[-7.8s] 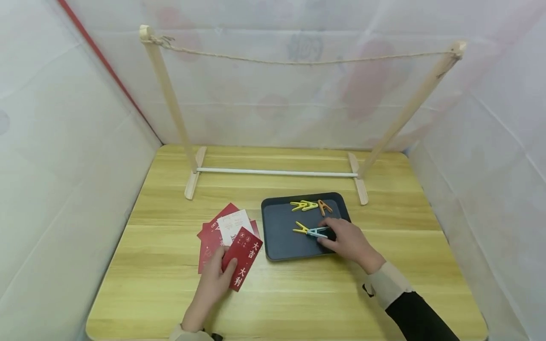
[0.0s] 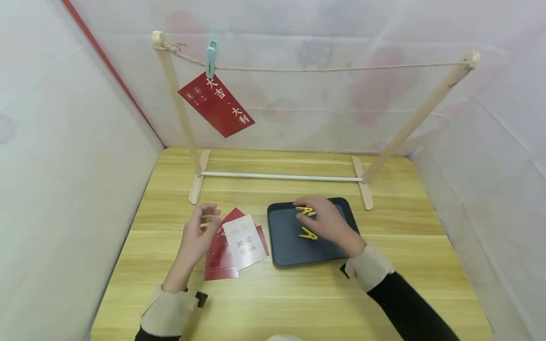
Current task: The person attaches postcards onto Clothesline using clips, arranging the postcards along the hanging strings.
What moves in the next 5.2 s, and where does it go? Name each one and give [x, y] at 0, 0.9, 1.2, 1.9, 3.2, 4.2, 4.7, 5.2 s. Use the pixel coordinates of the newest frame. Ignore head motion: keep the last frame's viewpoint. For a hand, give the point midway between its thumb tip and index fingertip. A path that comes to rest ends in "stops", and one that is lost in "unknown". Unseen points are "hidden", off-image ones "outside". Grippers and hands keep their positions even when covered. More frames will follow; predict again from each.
white postcard with red characters: [244, 242] [244, 252] [245, 257] [245, 263] [243, 267] [242, 267] [241, 269] [244, 261]
yellow clothespin: [309, 234] [307, 242] [310, 239] [310, 242] [313, 246] [307, 233] stops

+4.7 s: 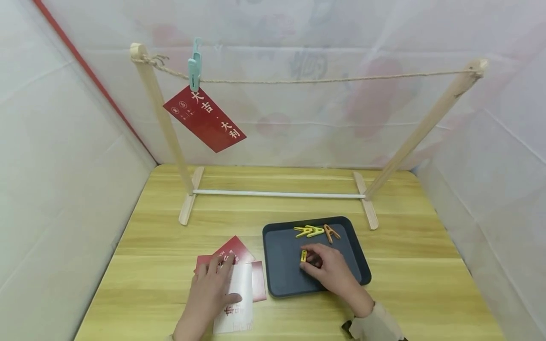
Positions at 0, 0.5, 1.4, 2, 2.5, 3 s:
white postcard with red characters: [233, 297] [237, 287] [240, 217] [245, 205] [250, 181] [254, 156]
yellow clothespin: [304, 257] [301, 257] [300, 228] [298, 202] [290, 154] [273, 111]
left hand: [238, 280] [234, 271] [222, 220] [226, 201] [231, 175] [235, 148]
right hand: [304, 260] [302, 258] [304, 223] [305, 197] [293, 146] [277, 101]

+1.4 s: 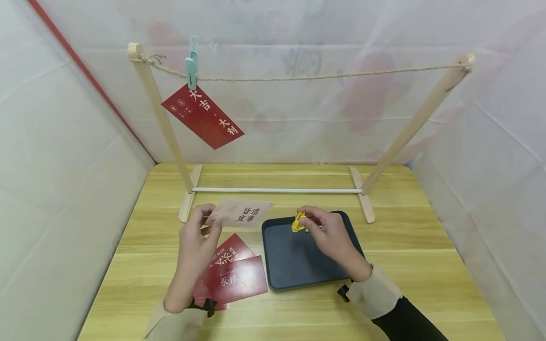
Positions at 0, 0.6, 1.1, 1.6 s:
white postcard with red characters: [240, 213] [244, 200] [248, 177] [252, 152]
yellow clothespin: [299, 223] [296, 197] [287, 150] [270, 108]
left hand: [222, 216] [225, 197] [230, 171] [233, 145]
right hand: [303, 217] [302, 192] [291, 142] [273, 98]

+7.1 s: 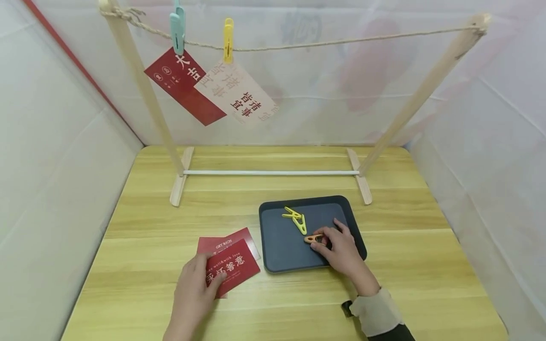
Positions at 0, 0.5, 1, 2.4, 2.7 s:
red postcard (永怀善意): [229, 269] [225, 263] [237, 238] [279, 121] [283, 109]
orange clothespin: [314, 239] [313, 241] [318, 235] [332, 74] [314, 36]
left hand: [220, 268] [215, 269] [229, 244] [270, 126] [275, 115]
right hand: [317, 244] [317, 247] [320, 242] [337, 69] [326, 23]

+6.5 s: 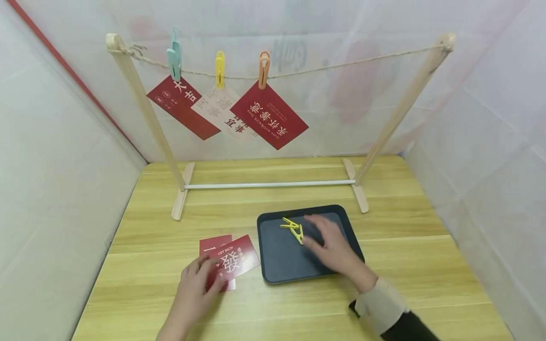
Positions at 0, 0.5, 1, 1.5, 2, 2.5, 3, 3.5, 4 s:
red postcard with large 發 character: [232, 260] [230, 264] [224, 278] [226, 277] [237, 288] [225, 284] [226, 281] [228, 267] [234, 213]
yellow-green clothespin: [298, 234] [299, 234] [305, 268] [302, 268] [306, 253] [293, 261] stops
yellow clothespin: [289, 224] [289, 224] [289, 224] [289, 224] [289, 224] [289, 224] [292, 228] [295, 231] [323, 184]

